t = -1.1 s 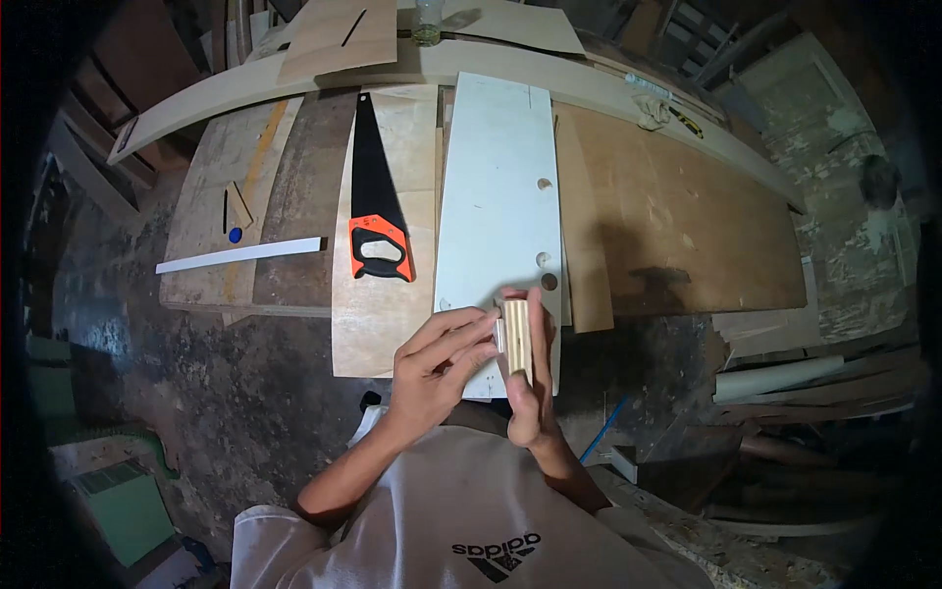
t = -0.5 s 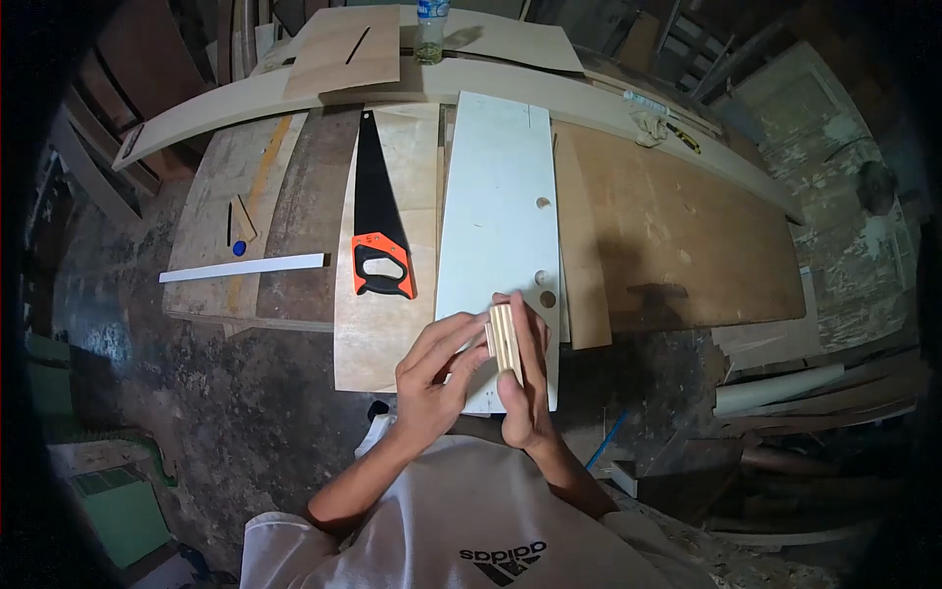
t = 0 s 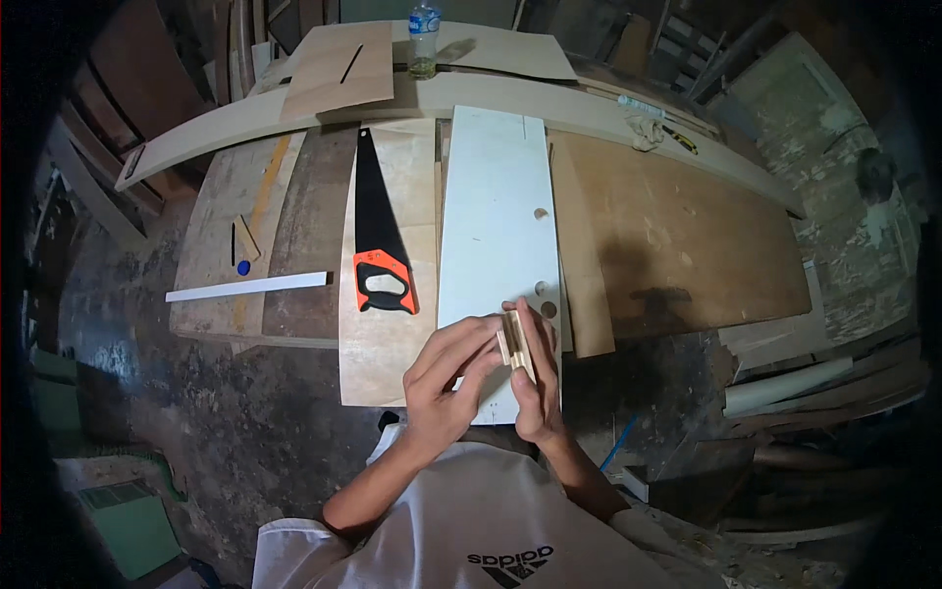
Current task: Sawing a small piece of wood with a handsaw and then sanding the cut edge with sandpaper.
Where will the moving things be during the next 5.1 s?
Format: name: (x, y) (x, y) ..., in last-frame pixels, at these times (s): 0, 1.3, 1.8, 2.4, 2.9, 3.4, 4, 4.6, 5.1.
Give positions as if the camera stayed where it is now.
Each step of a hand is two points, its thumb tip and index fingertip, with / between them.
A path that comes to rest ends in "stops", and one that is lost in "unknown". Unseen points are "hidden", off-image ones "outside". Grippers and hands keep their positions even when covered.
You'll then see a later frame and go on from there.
small thin sandpaper block: (502, 346) (487, 355) (481, 352) (477, 352) (478, 342) (520, 336) (504, 360) (500, 363) (497, 350)
left hand: (493, 354)/(491, 320) (477, 359)/(485, 347) (471, 358)/(477, 342) (469, 356)/(473, 342) (472, 349)/(473, 332) (506, 363)/(513, 323) (488, 365)/(498, 349) (482, 365)/(490, 350) (484, 358)/(490, 344)
right hand: (516, 386)/(522, 309) (510, 377)/(521, 311) (506, 384)/(513, 310) (500, 375)/(505, 306) (502, 371)/(509, 295) (524, 354)/(539, 298) (523, 365)/(534, 306) (520, 375)/(521, 311) (523, 376)/(525, 310)

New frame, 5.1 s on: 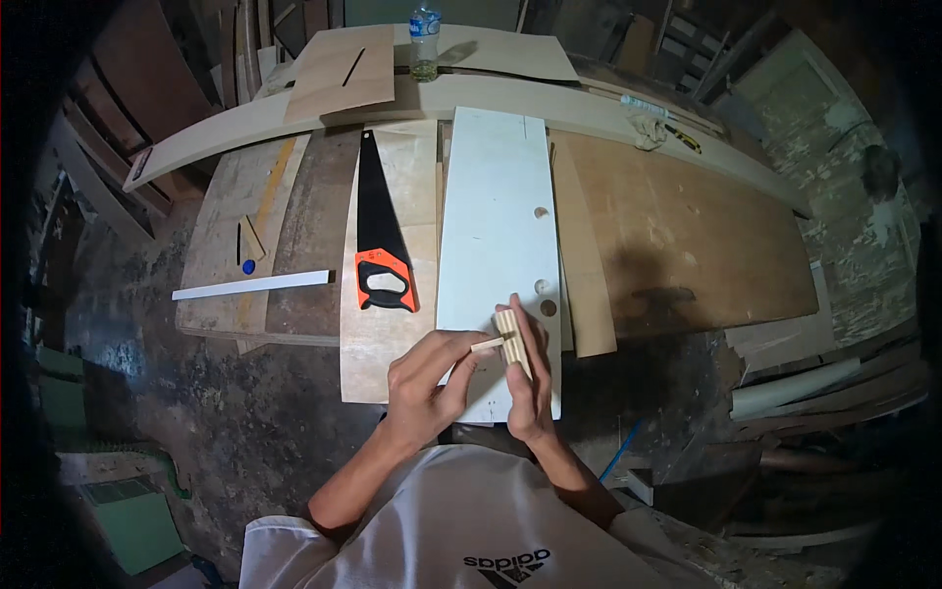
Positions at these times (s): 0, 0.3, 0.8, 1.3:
left hand: (474, 352)/(479, 337) (471, 347)/(477, 332) (488, 356)/(493, 324) (486, 368)/(494, 334)

